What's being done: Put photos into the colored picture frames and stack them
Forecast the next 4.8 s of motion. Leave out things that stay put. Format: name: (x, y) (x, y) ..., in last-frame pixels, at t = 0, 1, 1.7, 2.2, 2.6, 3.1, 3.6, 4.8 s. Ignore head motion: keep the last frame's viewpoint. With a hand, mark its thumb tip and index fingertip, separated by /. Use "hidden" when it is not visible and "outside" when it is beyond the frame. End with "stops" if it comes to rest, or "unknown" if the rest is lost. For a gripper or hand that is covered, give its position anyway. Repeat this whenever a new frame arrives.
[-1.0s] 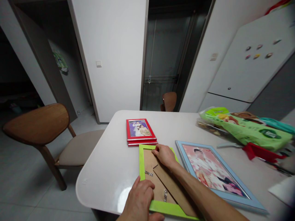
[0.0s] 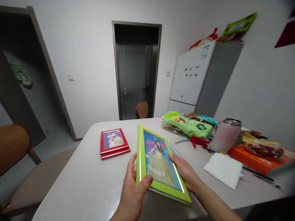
green picture frame: (159, 163) (155, 149) (158, 151) stops
light blue picture frame: (176, 151) (143, 154) (140, 154) (140, 154) (140, 154) (140, 154) (140, 154) hidden
red picture frame: (113, 141) (113, 140) (122, 146) (126, 189) (124, 196) (123, 194) (125, 192) (126, 192)
brown backing board with stand: hidden hidden hidden (127, 189) (125, 194) (122, 193) (125, 192) (124, 176)
purple wedding photo: (113, 139) (113, 139) (122, 146) hidden hidden hidden hidden hidden
left hand: (153, 177)/(140, 156) (130, 161)/(129, 145) (117, 161)/(116, 153) (107, 185)/(103, 171) (104, 198)/(101, 178) (103, 201)/(103, 179) (104, 200)/(104, 178) (109, 179)/(105, 168)
right hand: (165, 154)/(160, 153) (158, 147)/(156, 140) (130, 146)/(133, 138) outside/(98, 214) (137, 183)/(130, 179) (116, 185)/(114, 183) (118, 169)/(117, 168) (125, 180)/(121, 170)

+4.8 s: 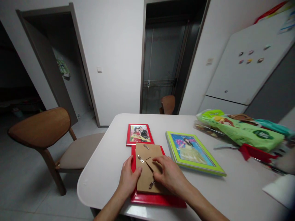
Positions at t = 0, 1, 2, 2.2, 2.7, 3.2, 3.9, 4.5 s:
red picture frame: (154, 184) (158, 172) (155, 177) (155, 174) stops
brown backing board with stand: (151, 168) (110, 171) (110, 171) (110, 171) (110, 171) (110, 171) (110, 171) (113, 174)
purple wedding photo: hidden (152, 166) (129, 172) (130, 172) (136, 159) (165, 172) (154, 167) (154, 171)
left hand: (139, 167)/(134, 156) (165, 197)/(159, 166) (112, 185)/(115, 167) (125, 193)/(128, 170) (133, 166)/(130, 154) (152, 182)/(146, 166) (150, 191)/(151, 177) (103, 208)/(106, 182)
right hand: (156, 173)/(151, 162) (168, 164)/(168, 151) (162, 170)/(161, 161) (144, 167)/(143, 159) (147, 158)/(147, 152) (174, 160)/(169, 150) (162, 165)/(158, 157) (122, 194)/(122, 175)

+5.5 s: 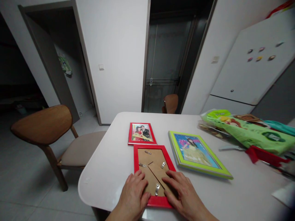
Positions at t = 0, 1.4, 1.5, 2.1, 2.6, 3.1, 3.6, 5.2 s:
red picture frame: (155, 173) (155, 174) (155, 173) (155, 174) (156, 176) (152, 165) (192, 148) (199, 152)
red picture frame: (142, 133) (142, 133) (142, 133) (142, 133) (142, 133) (142, 133) (142, 133) (147, 167)
brown backing board with stand: (154, 171) (154, 171) (154, 171) (155, 173) (155, 176) (152, 164) hidden hidden
purple wedding photo: hidden hidden hidden hidden hidden hidden (192, 147) (199, 150)
photo of couple in red dress and dark suit: (142, 132) (142, 132) (142, 132) (142, 132) (142, 132) (142, 132) (142, 132) (146, 166)
left hand: (148, 196)/(150, 185) (156, 213)/(150, 197) (155, 213)/(149, 198) (155, 214)/(150, 197) (155, 213)/(150, 197) (150, 196)/(141, 190) (184, 161)/(171, 144) (158, 201)/(164, 193)
right hand: (168, 190)/(162, 179) (159, 191)/(151, 184) (154, 180)/(146, 173) (142, 163)/(142, 167) (147, 150)/(148, 152) (171, 148)/(165, 148) (199, 146)/(193, 142) (176, 165)/(174, 155)

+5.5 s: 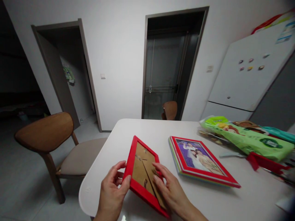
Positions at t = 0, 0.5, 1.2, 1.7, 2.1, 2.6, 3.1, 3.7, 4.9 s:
red picture frame: (147, 175) (150, 180) (151, 181) (151, 180) (151, 181) (151, 179) (159, 185) (155, 180) (156, 181)
brown backing board with stand: (147, 173) (149, 178) (151, 180) (150, 179) (150, 180) (150, 177) (143, 173) (117, 179) (111, 177)
photo of couple in red dress and dark suit: hidden hidden hidden hidden hidden hidden hidden (154, 178) (130, 175)
left hand: (130, 175)/(126, 163) (135, 199)/(136, 187) (142, 216)/(141, 204) (145, 216)/(142, 204) (147, 218)/(142, 202) (146, 213)/(144, 199) (135, 172)/(130, 164) (108, 175)/(106, 164) (113, 186)/(110, 169)
right hand: (157, 176)/(153, 165) (154, 197)/(147, 190) (164, 174)/(160, 176) (138, 170)/(137, 173) (148, 159)/(148, 159) (150, 176)/(149, 168) (151, 175)/(147, 163) (170, 178)/(169, 164) (171, 180)/(170, 171)

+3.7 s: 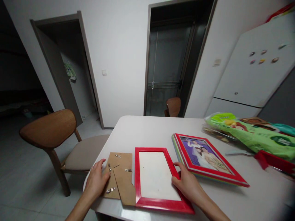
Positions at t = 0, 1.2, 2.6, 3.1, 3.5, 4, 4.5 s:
red picture frame: (158, 177) (159, 178) (159, 178) (159, 178) (156, 183) (160, 185) (155, 180)
brown backing board with stand: (120, 176) (114, 173) (116, 175) (117, 179) (118, 177) (133, 165) (155, 173)
photo of couple in red dress and dark suit: (157, 176) (134, 172) (156, 173) (157, 173) (153, 180) (157, 193) (157, 193)
left hand: (111, 172)/(109, 161) (116, 182)/(113, 166) (129, 197)/(127, 177) outside/(121, 190) (118, 192)/(126, 183) (137, 172)/(143, 163) (169, 196)/(166, 176)
right hand: (174, 176)/(172, 162) (175, 178)/(173, 168) (167, 166)/(160, 159) (167, 165)/(160, 160) (160, 167)/(162, 164) (162, 163)/(160, 159) (174, 180)/(169, 171)

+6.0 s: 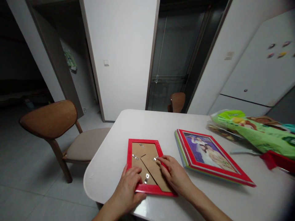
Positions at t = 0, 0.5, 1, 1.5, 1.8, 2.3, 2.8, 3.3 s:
left hand: (143, 196)/(144, 187) (142, 195)/(142, 186) (143, 196)/(141, 187) (142, 196)/(142, 186) (142, 197)/(141, 187) (141, 196)/(141, 187) (140, 195)/(141, 187) (147, 200)/(142, 183)
right hand: (161, 166)/(155, 162) (161, 163)/(156, 161) (161, 162)/(158, 163) (148, 184)/(143, 184) (149, 187)/(144, 187) (137, 155)/(136, 158) (137, 154)/(136, 157) (144, 141)/(145, 144)

